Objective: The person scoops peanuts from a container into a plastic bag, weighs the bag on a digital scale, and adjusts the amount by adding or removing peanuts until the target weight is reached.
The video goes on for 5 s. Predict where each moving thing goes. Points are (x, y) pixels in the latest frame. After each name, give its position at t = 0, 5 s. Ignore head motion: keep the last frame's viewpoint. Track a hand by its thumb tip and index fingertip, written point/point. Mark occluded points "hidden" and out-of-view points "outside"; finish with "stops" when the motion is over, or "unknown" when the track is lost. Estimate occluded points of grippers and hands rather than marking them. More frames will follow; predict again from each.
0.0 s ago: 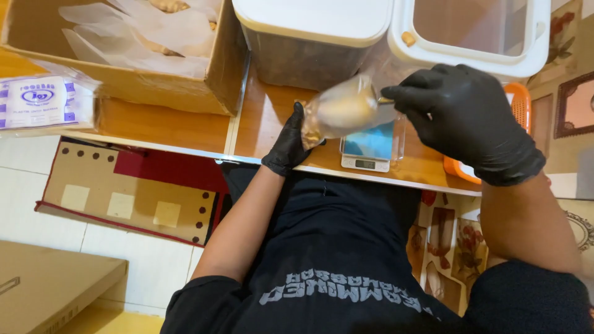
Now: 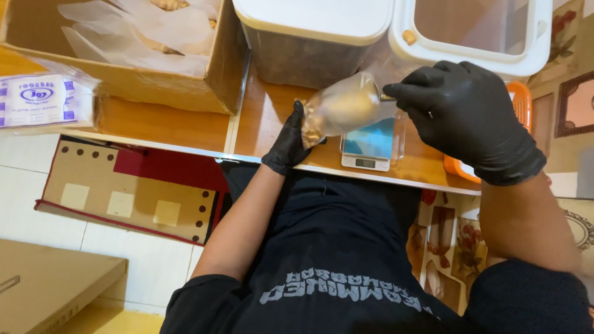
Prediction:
metal scoop: (358, 102) (452, 98)
right hand: (405, 95)/(386, 92) (515, 104)/(502, 88)

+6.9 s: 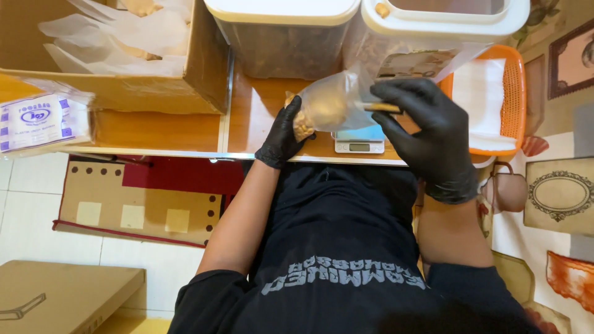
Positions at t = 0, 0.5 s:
right hand: (373, 110)/(375, 86) (362, 110)/(363, 96)

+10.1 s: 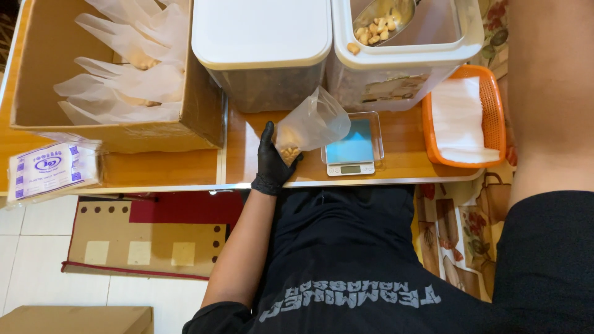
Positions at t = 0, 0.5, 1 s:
left hand: (281, 131)/(285, 125) (266, 119)/(290, 125) (267, 121)/(290, 124)

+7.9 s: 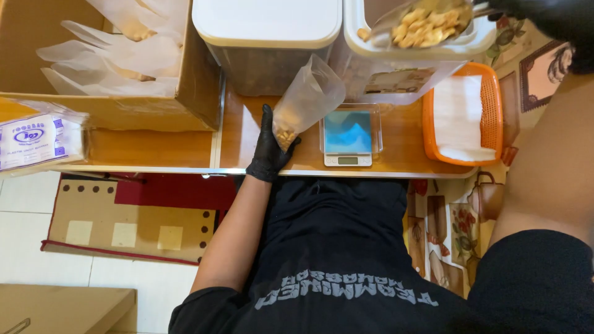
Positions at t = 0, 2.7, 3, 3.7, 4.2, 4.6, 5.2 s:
clear plastic bag of peanuts: (304, 102) (309, 104) (311, 103) (395, 102) (408, 100) (452, 113) (411, 120)
left hand: (266, 103)/(292, 103) (267, 107)/(293, 106) (268, 108)/(294, 104) (317, 114)/(313, 104) (330, 147)/(324, 142) (334, 160)/(328, 152) (329, 159)/(327, 153)

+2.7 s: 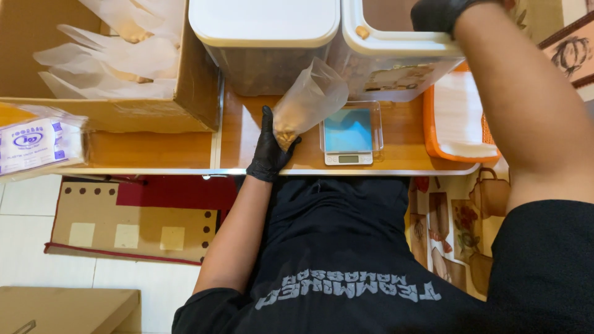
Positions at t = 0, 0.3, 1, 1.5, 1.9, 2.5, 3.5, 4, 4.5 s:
clear plastic bag of peanuts: (307, 102) (309, 102) (394, 99) (407, 98) (452, 110) (410, 116) (410, 116) (411, 112) (412, 112)
left hand: (264, 106)/(291, 104) (265, 107)/(292, 103) (315, 113)/(311, 103) (328, 146)/(322, 141) (333, 159)/(327, 151) (328, 158)/(326, 152) (282, 113)/(291, 112) (283, 112)/(291, 111) (291, 114)/(296, 113)

